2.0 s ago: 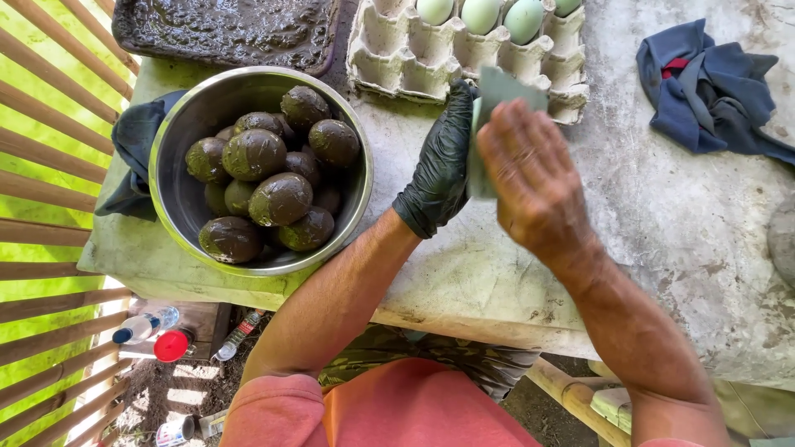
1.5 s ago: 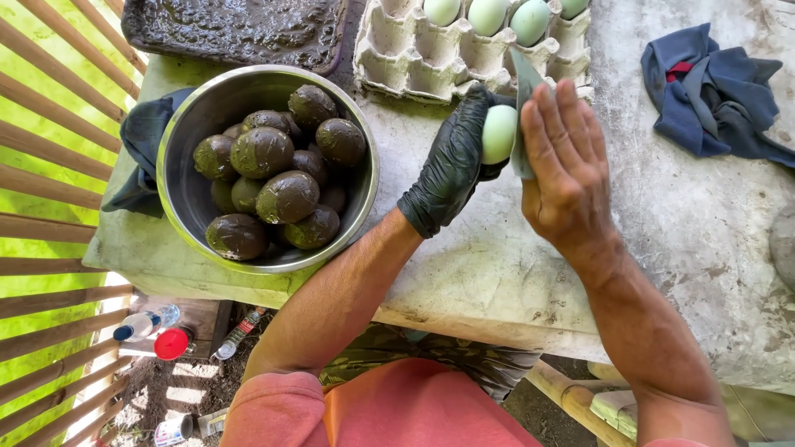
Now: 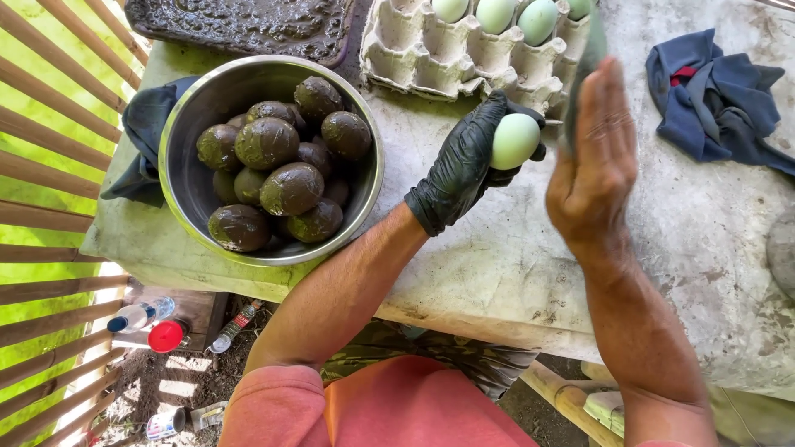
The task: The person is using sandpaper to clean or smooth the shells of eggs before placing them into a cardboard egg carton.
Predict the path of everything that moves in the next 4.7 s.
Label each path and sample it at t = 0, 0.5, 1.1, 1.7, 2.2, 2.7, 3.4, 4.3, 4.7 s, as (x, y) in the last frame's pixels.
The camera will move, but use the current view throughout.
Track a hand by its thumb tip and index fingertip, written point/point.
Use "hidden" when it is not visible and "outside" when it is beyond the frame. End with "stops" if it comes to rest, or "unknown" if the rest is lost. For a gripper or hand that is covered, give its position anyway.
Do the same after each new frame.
pale green egg: (514, 140) (512, 143) (510, 146) hidden hidden hidden (499, 126) (505, 130) (511, 139)
gray-green sandpaper sheet: (581, 84) (505, 128) (529, 125) (505, 133) (495, 150) (512, 139) (530, 130) (530, 106) (527, 101)
left hand: (498, 93)/(530, 116) (487, 103)/(502, 85) (511, 113)/(525, 117) (499, 107)/(522, 106) (494, 100)/(524, 107) (491, 102)/(528, 109) (502, 100)/(532, 99) (501, 99)/(531, 113) (508, 110)/(535, 102)
right hand: (570, 123)/(591, 86) (500, 162)/(499, 142) (531, 175)/(521, 127) (502, 170)/(499, 148) (494, 175)/(488, 158) (485, 181)/(488, 153) (512, 153)/(512, 134) (514, 137)/(520, 116) (526, 149)/(529, 104)

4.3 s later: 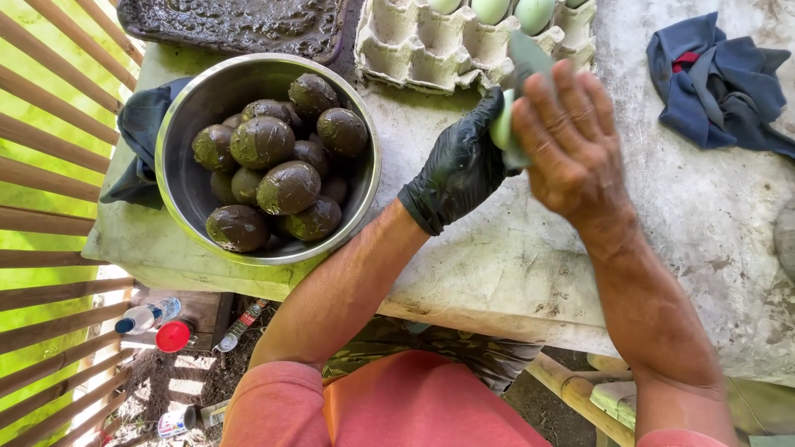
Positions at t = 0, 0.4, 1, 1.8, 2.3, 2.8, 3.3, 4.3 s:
pale green egg: (502, 122) (508, 131) (491, 134) (499, 118) (504, 108) (494, 112) (485, 116) hidden
gray-green sandpaper sheet: (527, 96) (523, 91) (519, 131) (513, 138) (530, 97) (508, 114) (519, 118) (499, 132)
left hand: (496, 90)/(528, 103) (504, 101)/(531, 92) (467, 84)/(503, 81) (503, 99)/(510, 74) (484, 82)/(527, 72) (481, 85)/(514, 77) (439, 79)/(495, 84) (482, 100)/(492, 85)
right hand: (511, 128)/(516, 107) (523, 140)/(525, 94) (514, 165)/(508, 140) (500, 152)/(509, 126) (523, 131)/(530, 105) (508, 143)/(507, 117) (515, 150)/(509, 120) (502, 168)/(497, 143)

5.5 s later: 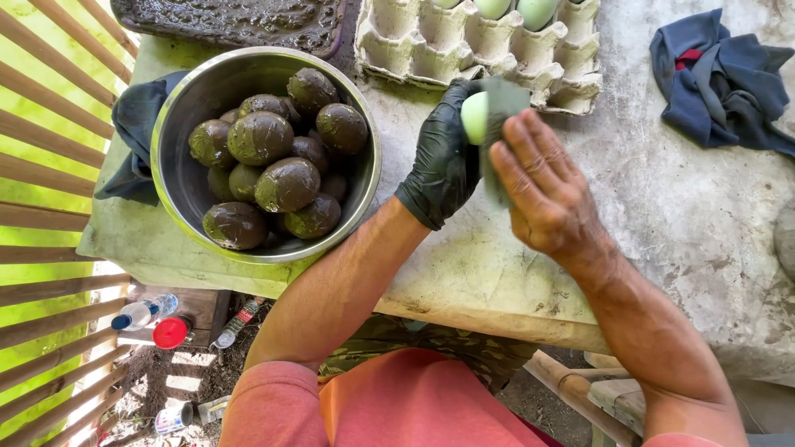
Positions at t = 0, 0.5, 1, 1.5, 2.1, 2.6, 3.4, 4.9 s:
pale green egg: (477, 118) (495, 124) (498, 135) (497, 114) (493, 105) (496, 112) (500, 122) (512, 124)
gray-green sandpaper sheet: (502, 133) (529, 114) (516, 120) (534, 107) (532, 110) (526, 110) (521, 109) (536, 98)
left hand: (479, 93)/(492, 80) (489, 88)/(501, 92) (470, 78)/(511, 107) (486, 110)/(509, 71) (474, 103)/(505, 70) (465, 76)/(519, 51) (499, 104)/(519, 75) (502, 94)/(535, 101)
right hand: (510, 171)/(492, 145) (529, 149)/(535, 122) (525, 158)/(520, 126) (539, 146)/(516, 112) (526, 145)/(504, 119) (526, 147)/(503, 118) (518, 143)/(524, 102) (525, 147)/(529, 113)

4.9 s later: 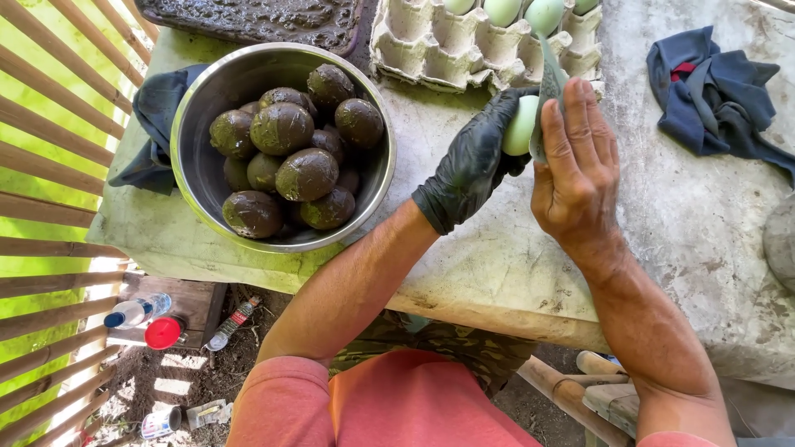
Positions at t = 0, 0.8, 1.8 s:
pale green egg: (520, 125) (528, 122) (529, 155)
gray-green sandpaper sheet: (547, 99) (568, 140) (529, 214)
left hand: (513, 96)/(542, 104) (510, 93)/(530, 103) (540, 150)/(523, 150)
right hand: (534, 147)/(540, 112) (594, 152)/(588, 131) (520, 180)/(526, 131)

